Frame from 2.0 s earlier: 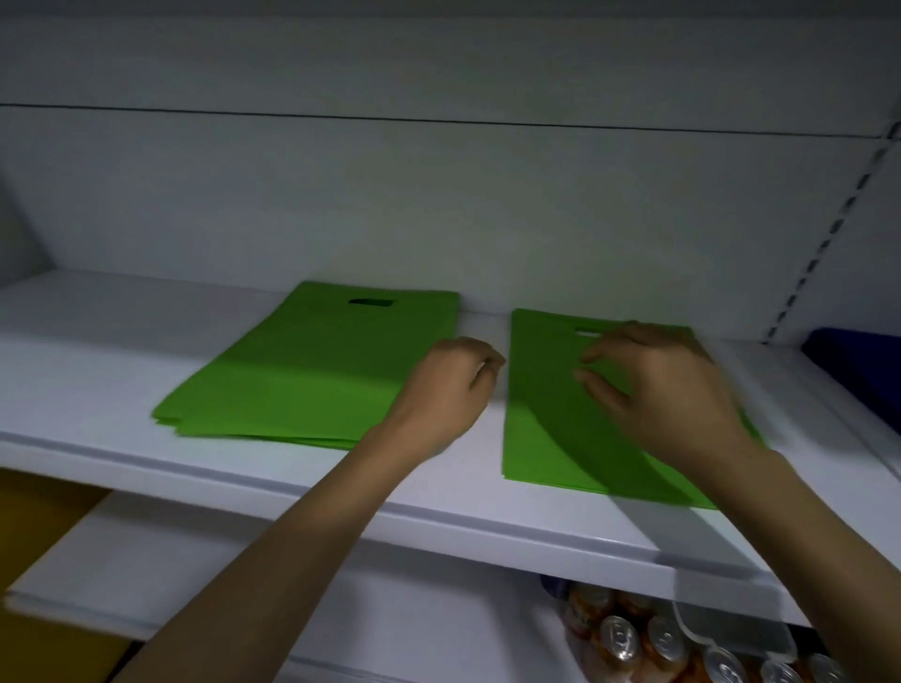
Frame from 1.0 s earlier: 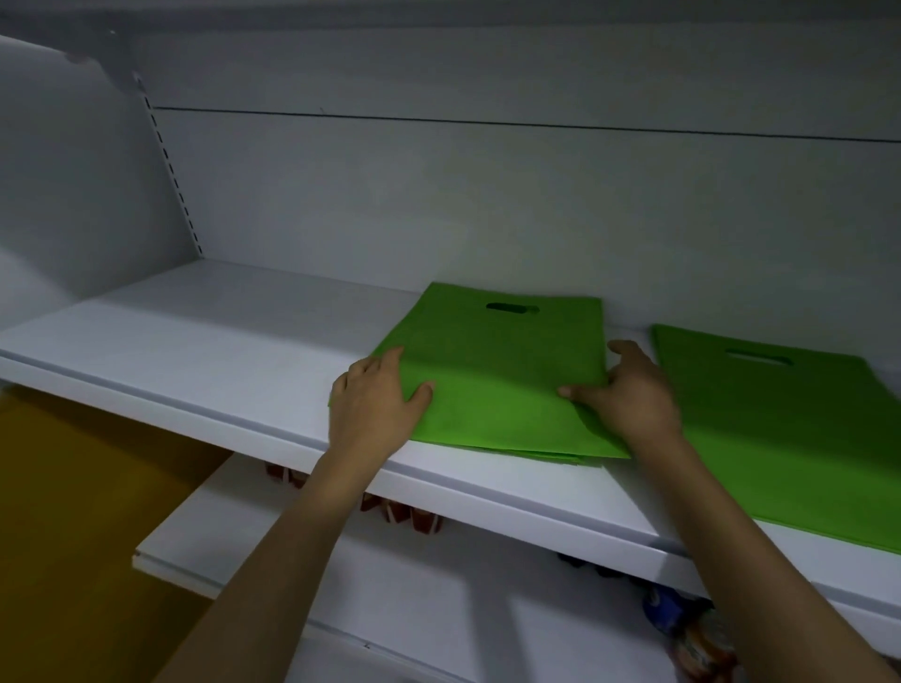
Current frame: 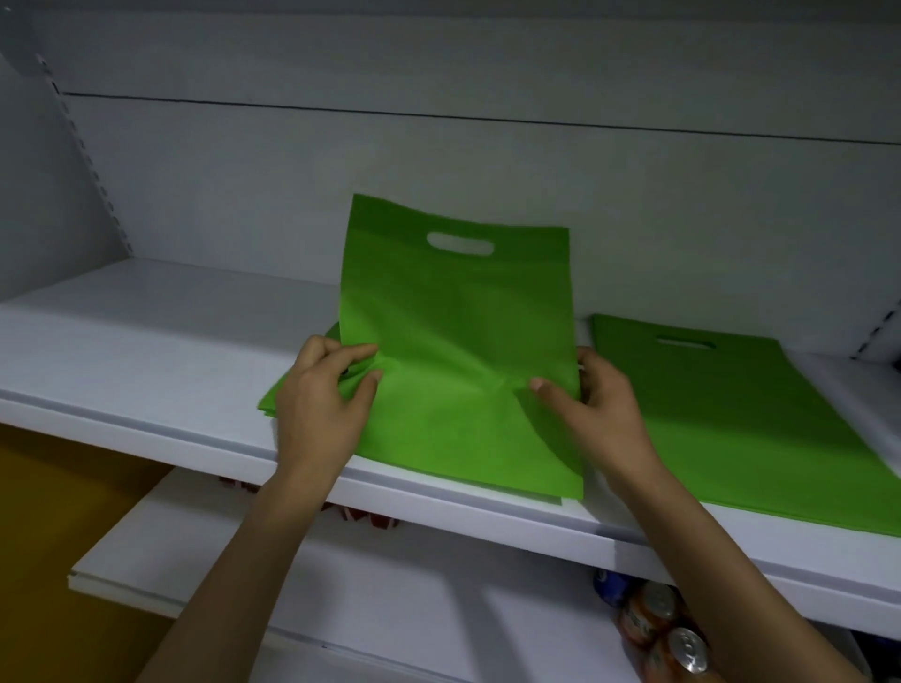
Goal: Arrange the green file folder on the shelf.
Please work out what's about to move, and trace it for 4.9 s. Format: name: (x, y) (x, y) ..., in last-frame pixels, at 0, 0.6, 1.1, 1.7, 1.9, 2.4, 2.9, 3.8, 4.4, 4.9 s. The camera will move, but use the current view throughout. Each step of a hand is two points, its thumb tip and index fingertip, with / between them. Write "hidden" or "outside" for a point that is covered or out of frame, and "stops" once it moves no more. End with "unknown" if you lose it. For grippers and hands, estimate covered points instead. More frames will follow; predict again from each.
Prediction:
green flat bag with cut-out handle: (458, 359) (748, 366) (722, 410) (724, 415) (724, 413) (724, 419) (724, 419) (724, 419) (724, 419) hidden
green flat bag with cut-out handle: hidden (424, 360) (424, 360) (424, 360) (424, 360) (424, 360) (424, 360) (438, 360) (577, 338) (719, 394)
left hand: (376, 370)/(371, 342) (652, 402)/(636, 368) (648, 413)/(615, 377) (642, 413)/(615, 399) (648, 409)/(619, 401) (494, 334)/(483, 311) (373, 354)/(336, 336) (374, 345)/(347, 311) (500, 322)/(491, 284) (644, 378)/(630, 346)
right hand: (531, 380)/(541, 355) (861, 421)/(886, 390) (830, 445)/(849, 424) (847, 462)/(860, 448) (846, 460)/(860, 448) (630, 331)/(641, 307) (462, 347)/(498, 345) (511, 343)/(554, 326) (669, 319)/(666, 288) (829, 391)/(821, 358)

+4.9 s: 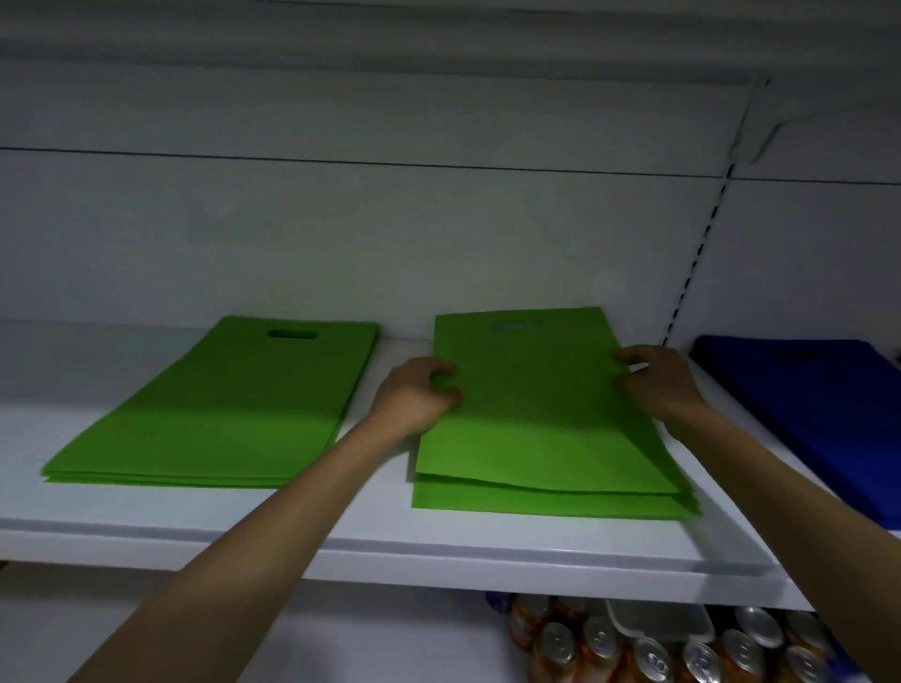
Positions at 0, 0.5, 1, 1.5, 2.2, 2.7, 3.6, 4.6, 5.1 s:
green flat bag with cut-out handle: (535, 397) (534, 418) (534, 421) (549, 415) (549, 415) (549, 415) hidden hidden hidden
green flat bag with cut-out handle: (246, 394) (246, 394) (246, 394) (246, 394) (253, 401) (289, 368) (526, 411) (537, 418) (541, 410)
left hand: (458, 392)/(451, 363) (472, 406)/(442, 373) (480, 404)/(446, 365) (262, 371)/(254, 344) (212, 420)/(189, 397) (247, 391)/(227, 371) (453, 405)/(441, 391) (456, 395)/(438, 369) (215, 408)/(178, 394)
right hand: (616, 383)/(613, 355) (618, 399)/(622, 373) (594, 385)/(605, 363) (371, 373)/(376, 355) (333, 395)/(361, 344) (368, 326)/(347, 316) (605, 401)/(603, 379) (566, 382)/(562, 359) (336, 382)/(355, 367)

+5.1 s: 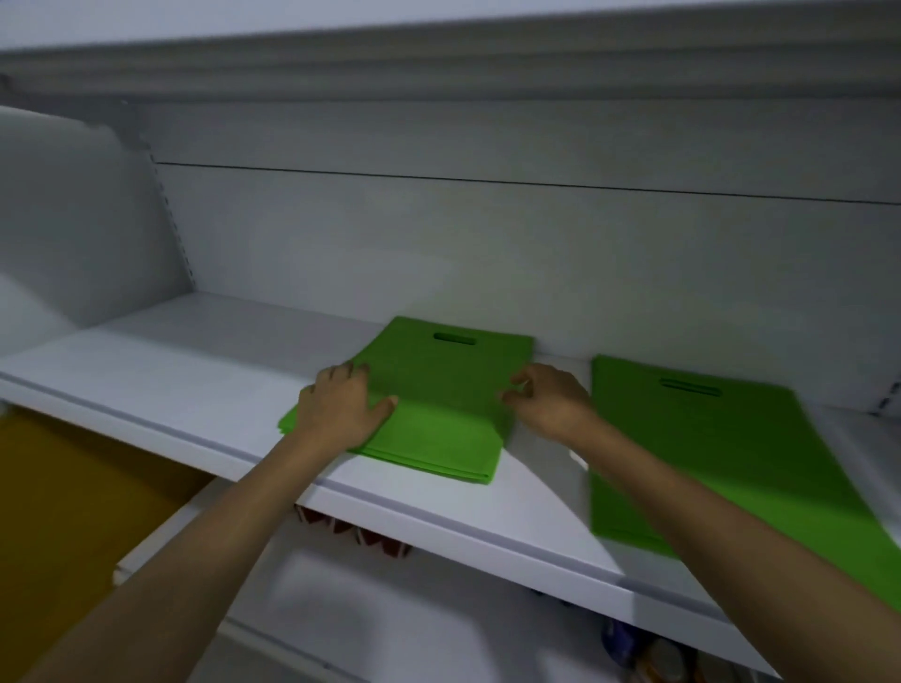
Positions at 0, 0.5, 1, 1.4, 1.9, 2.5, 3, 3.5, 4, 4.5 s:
green flat bag with cut-out handle: (429, 391) (435, 393) (478, 368) (642, 400) (696, 455) (716, 463) (723, 460) (717, 457) (708, 459) (708, 459)
left hand: (395, 395)/(364, 378) (387, 409)/(365, 387) (425, 390)/(397, 363) (550, 407)/(547, 389) (629, 438)/(593, 421) (675, 555)/(616, 440) (697, 555)/(622, 442) (674, 530)/(601, 480) (649, 487)/(599, 438) (413, 384)/(395, 363)
right hand: (499, 389)/(514, 377) (485, 412)/(522, 378) (553, 358)/(547, 350) (753, 410)/(750, 403) (814, 469)/(834, 440) (851, 578)/(836, 492) (869, 615)/(860, 513) (887, 608)/(858, 530) (788, 532)/(779, 490) (485, 425)/(509, 402)

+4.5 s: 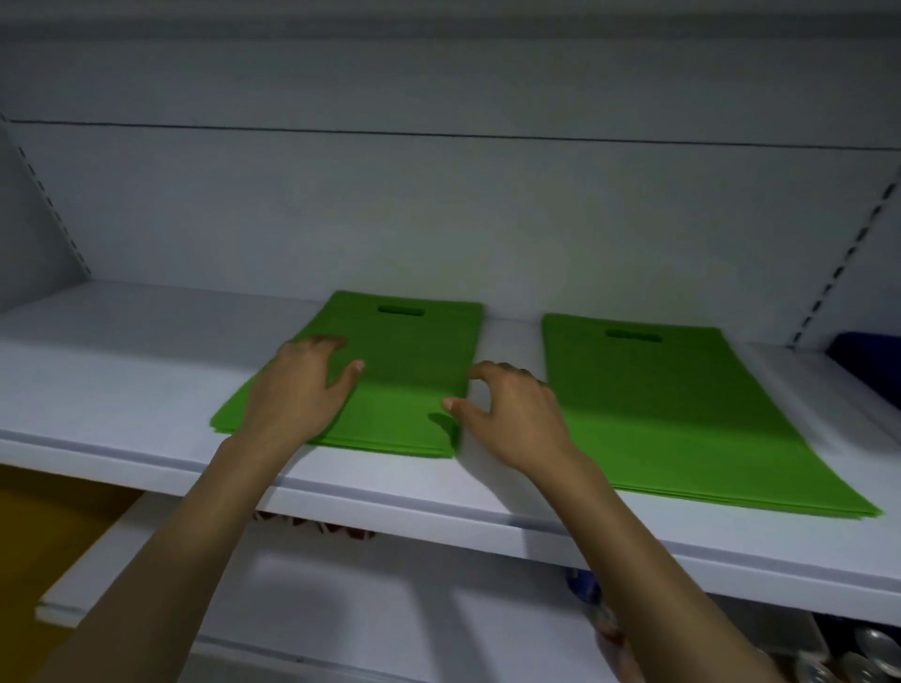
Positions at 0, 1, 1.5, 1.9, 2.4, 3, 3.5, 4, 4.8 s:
green flat bag with cut-out handle: (380, 369) (372, 374) (394, 342) (567, 372) (654, 405) (653, 405) (654, 403) (662, 411) (662, 411)
left hand: (363, 361)/(340, 340) (320, 389)/(304, 375) (328, 366)/(311, 330) (471, 365)/(475, 332) (586, 399)/(554, 349) (595, 404)/(566, 376) (601, 395)/(567, 378) (460, 343)/(444, 307) (346, 379)/(319, 368)
right hand: (444, 396)/(467, 370) (436, 358)/(484, 349) (465, 321)/(446, 285) (662, 351)/(662, 313) (743, 396)/(735, 373) (741, 421)/(732, 390) (750, 418)/(744, 390) (529, 352)/(534, 333) (422, 391)/(458, 351)

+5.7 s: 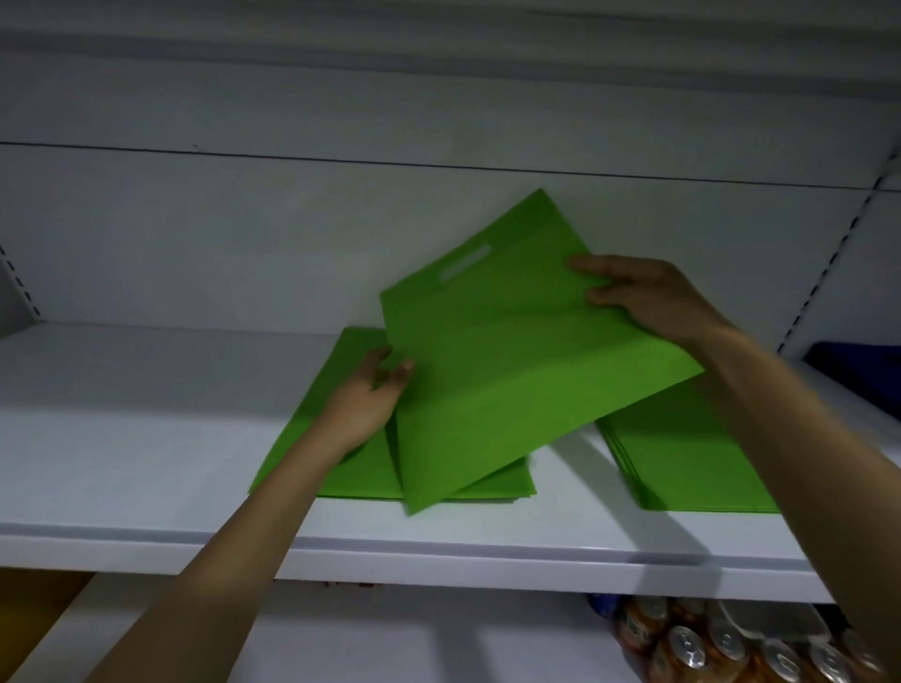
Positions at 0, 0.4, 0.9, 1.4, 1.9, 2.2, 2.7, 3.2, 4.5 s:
green flat bag with cut-out handle: (507, 352) (674, 379) (711, 421) (713, 423) stops
green flat bag with cut-out handle: (359, 430) (359, 430) (359, 430) (359, 430) (359, 430) (359, 430) (359, 430) (414, 405) (540, 373)
left hand: (411, 363)/(396, 345) (586, 388)/(568, 356) (627, 416)/(606, 378) (631, 392)/(595, 371) (610, 392)/(585, 376) (603, 379)/(574, 346) (397, 396)/(376, 363) (350, 382)/(322, 370) (452, 328)/(454, 334)
right hand: (589, 296)/(573, 255) (776, 345)/(767, 301) (790, 418)/(774, 385) (778, 410)/(768, 393) (781, 415)/(770, 396) (727, 404)/(718, 366) (485, 373)/(493, 350) (457, 378)/(490, 380) (640, 340)/(637, 346)

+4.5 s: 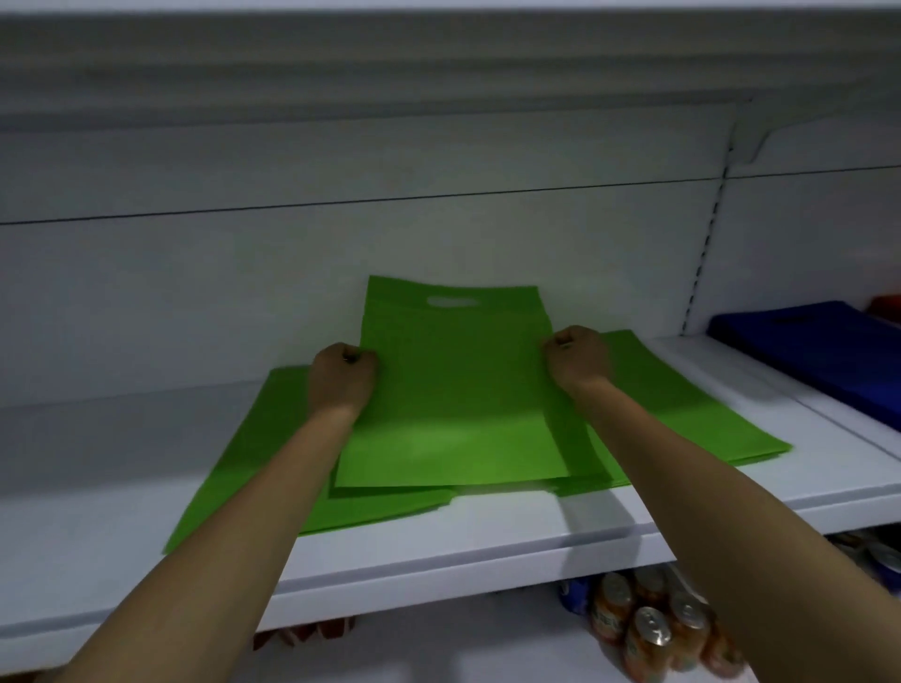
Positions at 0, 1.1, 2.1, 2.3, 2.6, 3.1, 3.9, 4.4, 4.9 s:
green flat bag with cut-out handle: (458, 383) (619, 406) (623, 403) (623, 403) (623, 403) (623, 403) (623, 403) (623, 403) hidden
green flat bag with cut-out handle: (289, 444) (289, 444) (289, 444) (289, 444) (289, 444) (347, 434) (346, 394) (458, 383) (576, 390)
left hand: (369, 353)/(372, 359) (522, 388)/(491, 363) (503, 347)/(476, 321) (409, 365)/(389, 349) (279, 417)/(265, 413) (262, 427)/(246, 413) (223, 386)/(230, 388) (361, 346)/(360, 348) (488, 355)/(489, 360)
right hand: (548, 338)/(548, 344) (672, 367)/(674, 357) (584, 354)/(586, 349) (515, 350)/(522, 348) (412, 398)/(422, 383) (389, 415)/(423, 412) (419, 367)/(441, 367) (546, 341)/(544, 347) (671, 335)/(680, 354)

